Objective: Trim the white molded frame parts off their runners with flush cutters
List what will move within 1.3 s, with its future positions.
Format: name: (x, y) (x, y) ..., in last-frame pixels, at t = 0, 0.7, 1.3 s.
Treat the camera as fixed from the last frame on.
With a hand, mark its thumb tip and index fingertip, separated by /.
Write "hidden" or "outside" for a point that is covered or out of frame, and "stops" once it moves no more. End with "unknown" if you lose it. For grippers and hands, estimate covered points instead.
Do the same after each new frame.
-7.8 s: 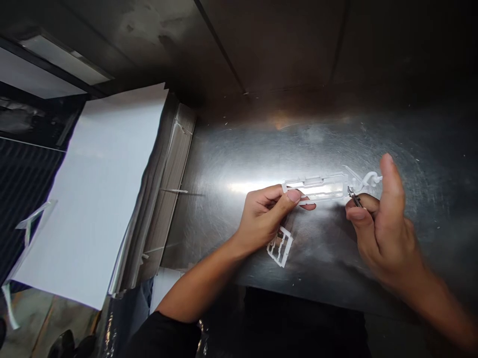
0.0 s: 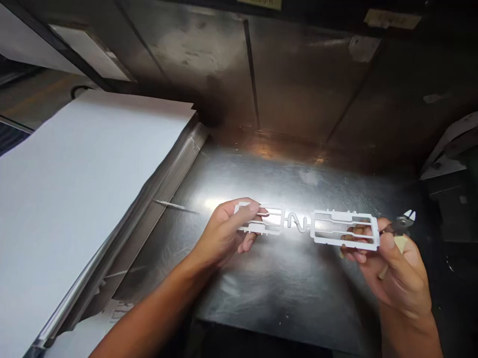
flush cutters with cream handles: (400, 230) (390, 232) (390, 249)
white molded plastic frame: (259, 220) (274, 221) (277, 217)
white molded plastic frame: (344, 230) (349, 240) (346, 245)
left hand: (267, 202)/(263, 217) (282, 206)/(272, 215) (282, 208)/(279, 205)
right hand: (382, 230)/(367, 243) (388, 241)/(365, 247) (373, 254)/(367, 249)

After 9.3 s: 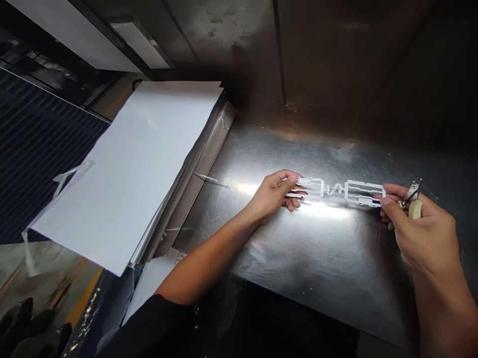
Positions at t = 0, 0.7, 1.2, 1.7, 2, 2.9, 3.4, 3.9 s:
flush cutters with cream handles: (412, 197) (414, 196) (430, 200) (389, 216) (346, 219) (344, 217) (344, 217) (341, 219)
white molded plastic frame: (304, 188) (305, 188) (305, 193) (302, 190) (309, 200) (312, 207) (313, 207) (309, 208)
white molded plastic frame: (364, 194) (366, 194) (379, 194) (390, 177) (403, 192) (399, 201) (399, 202) (394, 200)
white S-shaped plastic runner: (335, 189) (335, 189) (340, 192) (340, 184) (350, 196) (352, 203) (352, 203) (347, 204)
left hand: (306, 173)/(302, 182) (306, 174)/(301, 182) (297, 169)/(305, 183) (311, 187)/(306, 183) (316, 202)/(312, 192) (326, 212)/(318, 200) (325, 211)/(318, 200) (323, 205)/(319, 193)
right hand: (379, 196)/(384, 186) (380, 195)/(385, 184) (390, 194)/(404, 180) (370, 221)/(358, 216) (345, 226)/(335, 220) (342, 222)/(342, 241) (342, 222)/(341, 240) (332, 226)/(340, 237)

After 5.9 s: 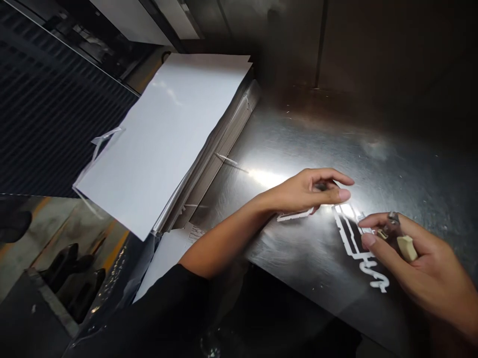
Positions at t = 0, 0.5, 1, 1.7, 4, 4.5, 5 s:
flush cutters with cream handles: (397, 235) (428, 226) (390, 217) (391, 220) hidden (383, 220) (388, 221)
white molded plastic frame: (296, 214) (301, 209) (313, 216) (316, 220) (292, 220) (294, 222) (295, 223)
white molded plastic frame: (351, 231) (351, 175) (360, 190) (362, 196) (319, 167) (323, 170) (325, 172)
white S-shaped plastic runner: (375, 273) (409, 177) (417, 198) (419, 205) (364, 209) stops
left hand: (358, 201)/(353, 190) (362, 173)/(325, 173) (366, 190)/(332, 185) (366, 198)/(336, 191) (339, 187)/(359, 191) (338, 197)/(370, 197) (339, 196)/(376, 197)
right hand: (362, 231)/(361, 227) (425, 219)/(422, 186) (390, 221)/(407, 185) (395, 223)/(416, 187) unknown

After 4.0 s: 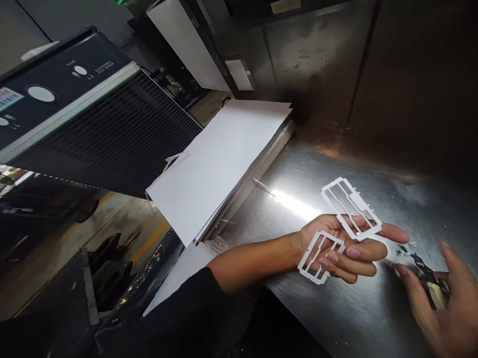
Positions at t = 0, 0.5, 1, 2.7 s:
flush cutters with cream handles: hidden (423, 274) (430, 277) (440, 282)
left hand: (370, 231)/(395, 243) (371, 242)/(407, 250) (372, 241)/(414, 251) (363, 228)/(385, 234)

